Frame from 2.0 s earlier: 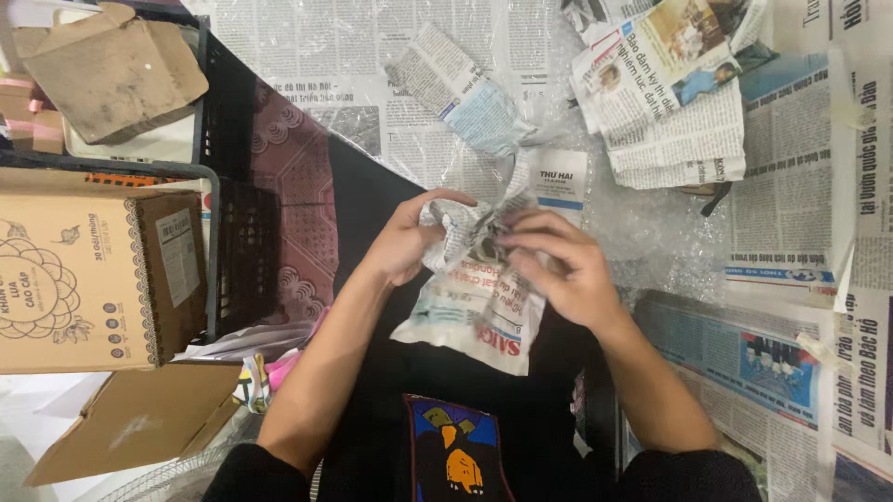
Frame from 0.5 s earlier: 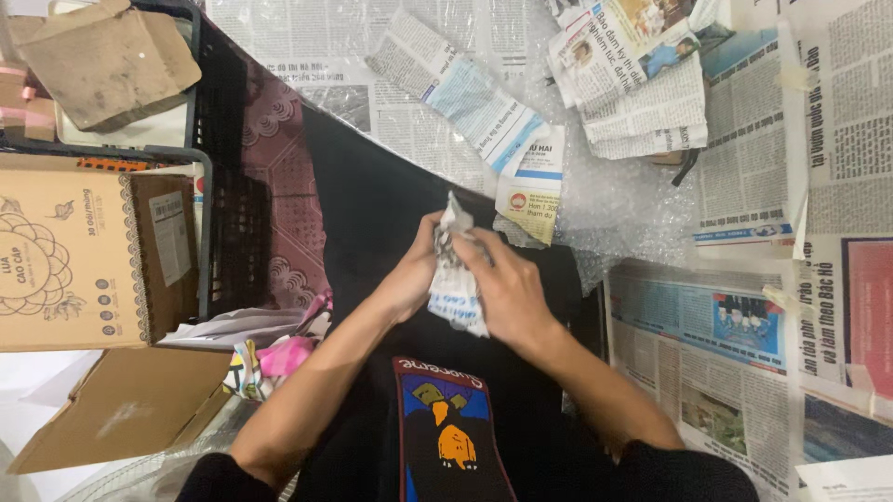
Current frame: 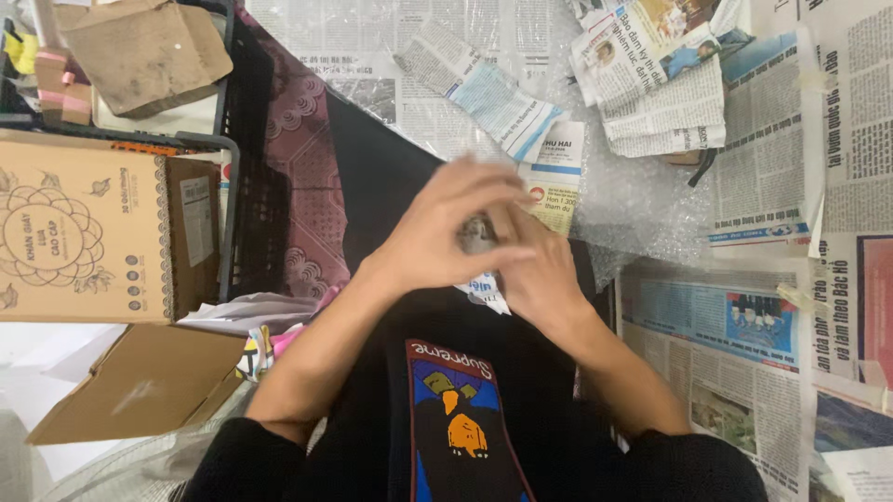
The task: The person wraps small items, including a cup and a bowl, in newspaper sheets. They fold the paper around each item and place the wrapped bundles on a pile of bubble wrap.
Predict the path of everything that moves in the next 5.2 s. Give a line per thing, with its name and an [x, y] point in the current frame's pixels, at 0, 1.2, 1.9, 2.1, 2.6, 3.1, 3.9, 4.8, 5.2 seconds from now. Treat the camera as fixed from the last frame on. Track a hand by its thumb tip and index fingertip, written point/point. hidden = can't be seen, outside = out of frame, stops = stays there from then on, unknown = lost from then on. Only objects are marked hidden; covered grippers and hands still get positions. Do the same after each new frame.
newspaper-wrapped cup: [483, 251] [503, 314] [521, 341] [531, 317] [513, 286] [501, 308] [466, 312] [479, 326] [470, 347]
left hand: [505, 244]/[508, 193] [460, 332]/[466, 325] [449, 382]/[462, 376] [437, 332]/[451, 326] [528, 340]/[513, 273] [515, 300]/[503, 296] [456, 279]/[479, 240] [439, 319]/[471, 315] [475, 310]/[470, 282]
right hand: [496, 254]/[493, 203] [500, 342]/[503, 257] [524, 362]/[543, 270] [536, 356]/[562, 265] [506, 279]/[558, 225] [479, 293]/[525, 252] [463, 337]/[507, 265] [474, 343]/[516, 261] [468, 336]/[488, 283]

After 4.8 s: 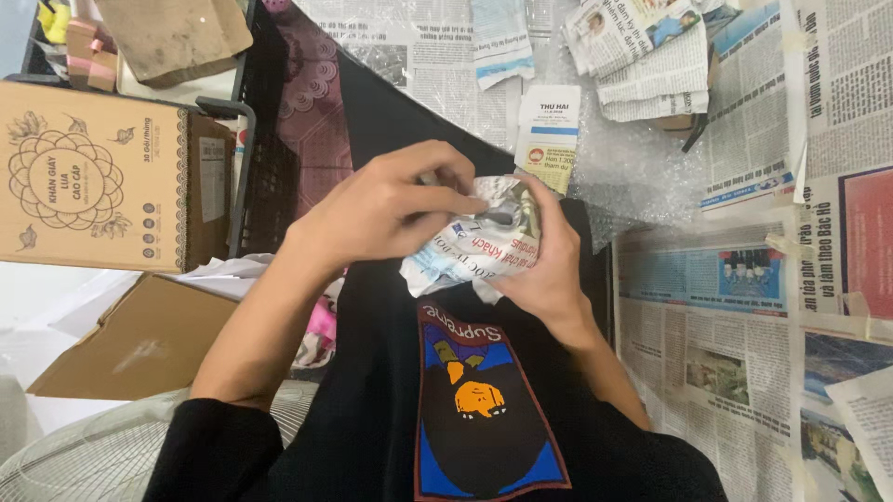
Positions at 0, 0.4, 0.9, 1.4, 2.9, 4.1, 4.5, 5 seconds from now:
newspaper-wrapped cup: [481, 234] [472, 254] [525, 206] [501, 226] [517, 233] [486, 198] [490, 186] [495, 191]
left hand: [444, 220]/[475, 208] [478, 215]/[474, 185] [511, 279]/[511, 222] [523, 188]/[508, 196] [533, 219]/[498, 197] [503, 164]/[483, 176] [513, 167]/[480, 145] [446, 215]/[509, 124]
right hand: [475, 265]/[518, 176] [469, 254]/[491, 187] [495, 242]/[550, 159] [465, 260]/[511, 166] [539, 254]/[491, 186] [449, 243]/[487, 164] [457, 213]/[497, 154] [515, 222]/[452, 210]

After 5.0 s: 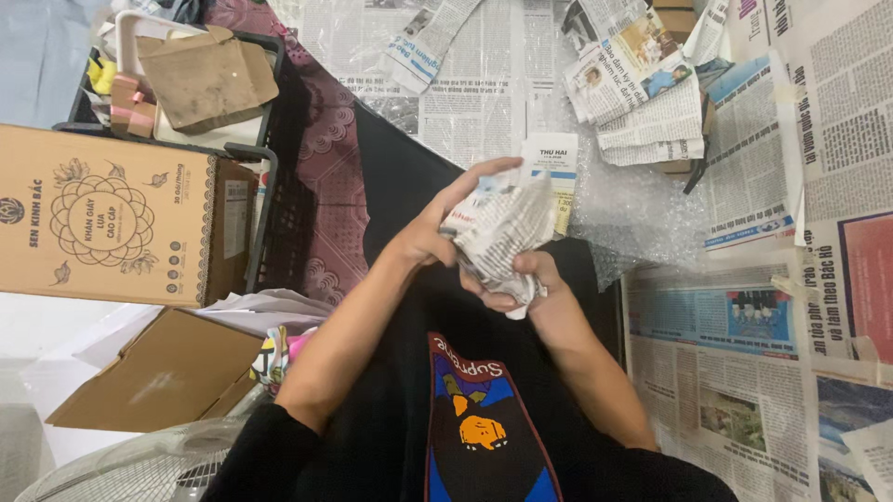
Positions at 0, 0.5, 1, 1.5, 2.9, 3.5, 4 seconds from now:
newspaper-wrapped cup: [500, 231] [486, 260] [515, 239] [508, 206] [481, 240] [475, 240] [478, 176]
left hand: [453, 257]/[512, 169] [422, 243]/[545, 168] [510, 282]/[511, 183] [528, 243]/[482, 215] [499, 264]/[493, 198] [493, 253]/[493, 203] [483, 147]/[478, 141]
right hand: [519, 261]/[460, 248] [544, 291]/[440, 300] [571, 254]/[479, 235] [558, 196]/[522, 174] [487, 237]/[482, 227] [485, 220]/[482, 216] [482, 216]/[492, 182]

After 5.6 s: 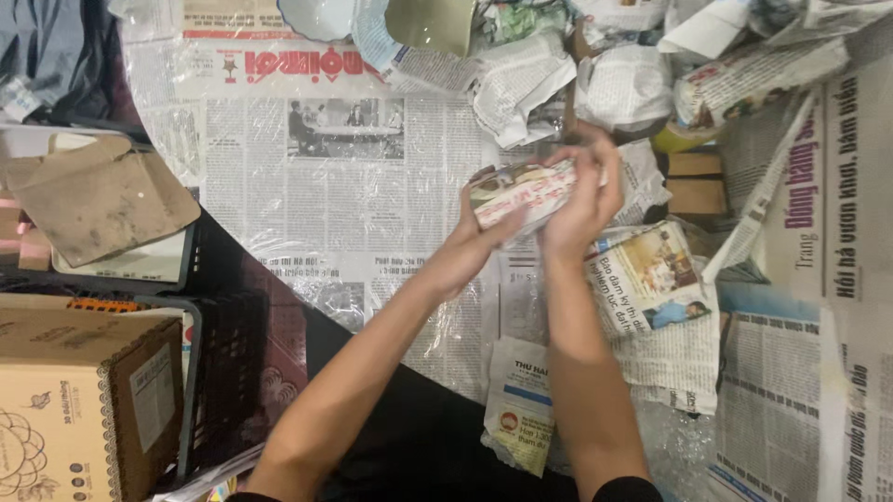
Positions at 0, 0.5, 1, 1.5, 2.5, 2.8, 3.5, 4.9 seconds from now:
newspaper-wrapped cup: [527, 192] [529, 153] hidden hidden hidden hidden hidden hidden
white scalloped bowl with blue rim: [318, 14] [318, 14] hidden hidden hidden [386, 210] [428, 287] [428, 287]
newspaper sheet with blue headline: hidden hidden hidden hidden hidden hidden [642, 304] [574, 340]
newspaper sheet with yellow and green panels: hidden hidden hidden hidden hidden hidden [669, 297] [633, 337]
small torn newspaper scrap with blue stripe and yellow patch: [520, 404] [520, 404] [520, 404] [520, 404] [520, 404] [520, 404] [525, 413] [748, 303]
olive-green ceramic dish: [430, 24] [430, 24] [411, 43] [395, 58] hidden hidden hidden hidden
left hand: [507, 206]/[493, 177] [507, 181]/[497, 134] unknown
right hand: [587, 156]/[574, 139] [600, 102]/[579, 76] [470, 222]/[482, 190] [474, 292]/[480, 249] [566, 339]/[635, 285] [614, 341]/[623, 314] [685, 371]/[702, 358] [650, 367]/[661, 352]

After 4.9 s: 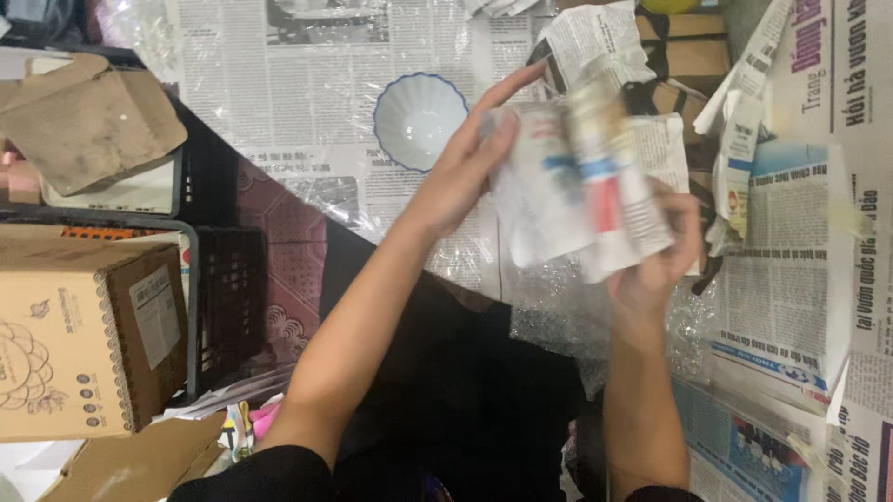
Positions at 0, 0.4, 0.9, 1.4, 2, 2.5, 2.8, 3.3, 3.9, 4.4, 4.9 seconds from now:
newspaper sheet with blue headline: [558, 188] [512, 204] [457, 227] [448, 208] [418, 228] [443, 216] [443, 221] [438, 224] [453, 219] [459, 221] [451, 232]
newspaper sheet with yellow and green panels: [614, 174] [560, 164] [515, 192] [526, 225] [502, 248] [600, 265] [617, 237] [627, 189] [717, 211] [742, 212] [712, 223]
left hand: [518, 125]/[533, 78] [446, 208]/[455, 168] [377, 194]/[390, 181] [358, 198]/[356, 182] [333, 244]/[326, 232] [298, 227]/[291, 215] [322, 240]/[267, 219] [340, 244]/[320, 215] [348, 253]/[310, 197] [350, 259]/[312, 200] [344, 267]/[304, 207]
right hand: [634, 216]/[645, 201] [570, 204]/[627, 152] [547, 216]/[561, 217] [638, 215]/[662, 190] [546, 291]/[525, 275] [689, 271]/[690, 265] [706, 263]/[702, 251] [609, 244]/[659, 210] [605, 205]/[706, 159] [688, 185]/[768, 152] [571, 184]/[577, 156]

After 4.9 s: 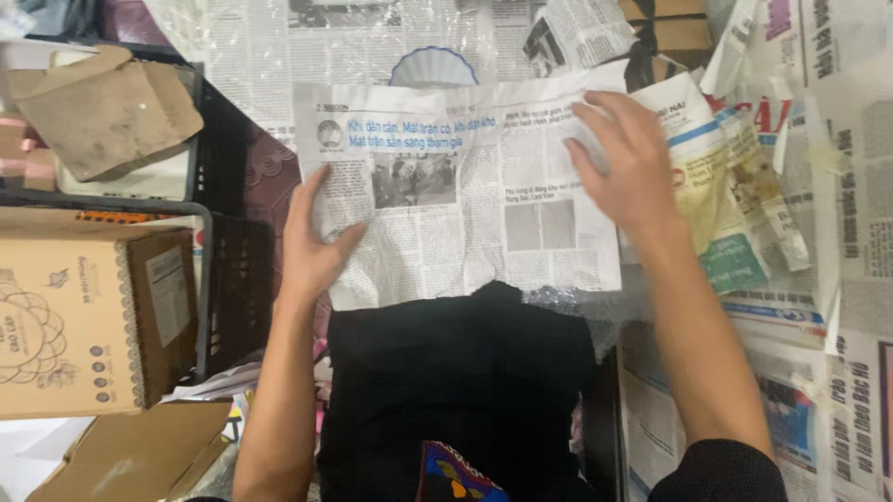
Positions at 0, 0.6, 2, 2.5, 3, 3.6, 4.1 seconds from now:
white scalloped bowl with blue rim: [434, 70] [436, 77] [441, 191] [441, 194] [439, 194] [470, 193] [455, 205]
newspaper sheet with blue headline: [463, 188] [458, 198] [436, 200] [437, 204] [431, 199] [456, 188] [464, 190]
left hand: [362, 227]/[327, 166] [354, 241]/[326, 175] [346, 235]/[266, 170] [337, 233]/[294, 176] [348, 231]/[305, 169] [406, 251]/[441, 215] [441, 242]/[434, 228]
right hand: [574, 141]/[580, 112] [462, 79]/[470, 83] [478, 176]/[478, 177] [484, 178]/[492, 164] [478, 179]/[482, 166] [478, 183]/[479, 170] [477, 180]/[482, 162]

